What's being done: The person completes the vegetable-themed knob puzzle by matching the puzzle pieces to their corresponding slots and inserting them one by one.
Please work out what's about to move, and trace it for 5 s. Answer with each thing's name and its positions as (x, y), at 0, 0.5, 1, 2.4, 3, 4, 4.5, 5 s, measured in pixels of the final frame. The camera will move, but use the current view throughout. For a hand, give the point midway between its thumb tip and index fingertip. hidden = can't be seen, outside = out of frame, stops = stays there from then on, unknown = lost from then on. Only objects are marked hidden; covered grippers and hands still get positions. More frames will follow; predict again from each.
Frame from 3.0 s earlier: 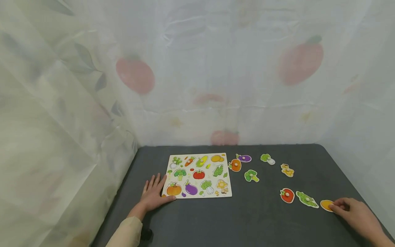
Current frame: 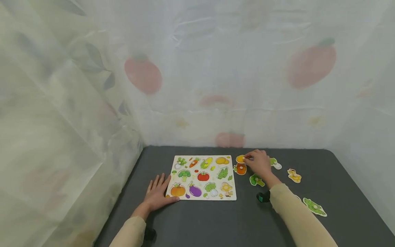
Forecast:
orange-yellow potato puzzle piece: (243, 159) (228, 161) (223, 161) stops
right hand: (241, 160) (225, 161) (221, 161) (219, 161) (221, 160) (248, 160) (253, 172) (255, 179)

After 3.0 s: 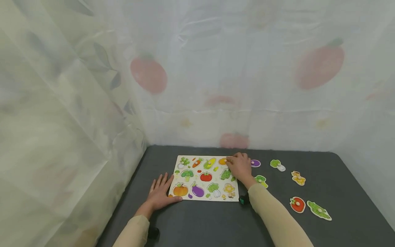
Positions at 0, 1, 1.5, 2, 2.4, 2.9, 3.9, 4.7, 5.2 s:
green broccoli puzzle piece: (260, 181) (260, 181) (260, 181) (260, 181) (260, 182) (260, 181) (260, 181) (249, 174) (219, 172)
right hand: (224, 160) (251, 161) (256, 173) (258, 180) (257, 182) (257, 182) (256, 183) (246, 175) (215, 172)

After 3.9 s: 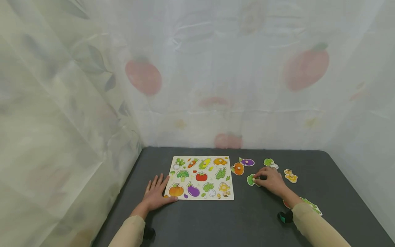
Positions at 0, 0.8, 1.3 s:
green broccoli puzzle piece: (254, 180) (243, 173) (214, 171)
right hand: (250, 181) (240, 174) (210, 171)

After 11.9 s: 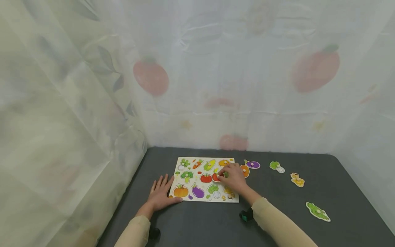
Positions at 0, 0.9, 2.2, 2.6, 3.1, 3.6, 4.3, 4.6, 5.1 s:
red tomato puzzle piece: (218, 177) (207, 177) stops
right hand: (214, 178) (204, 178) (201, 179) (201, 178) (201, 178) (202, 178) (254, 172) (282, 188) (309, 206)

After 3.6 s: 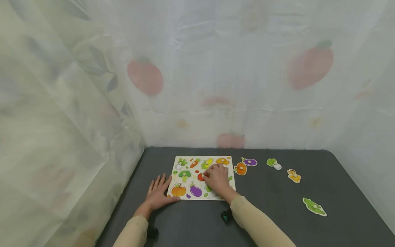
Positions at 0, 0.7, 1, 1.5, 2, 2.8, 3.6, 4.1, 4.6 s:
green pea pod puzzle piece: (315, 207) (315, 207) (315, 207) (315, 207) (314, 207) (314, 207) (292, 201) stops
right hand: (200, 176) (251, 169) (279, 185) (305, 202) (312, 210) (312, 211) (290, 204) stops

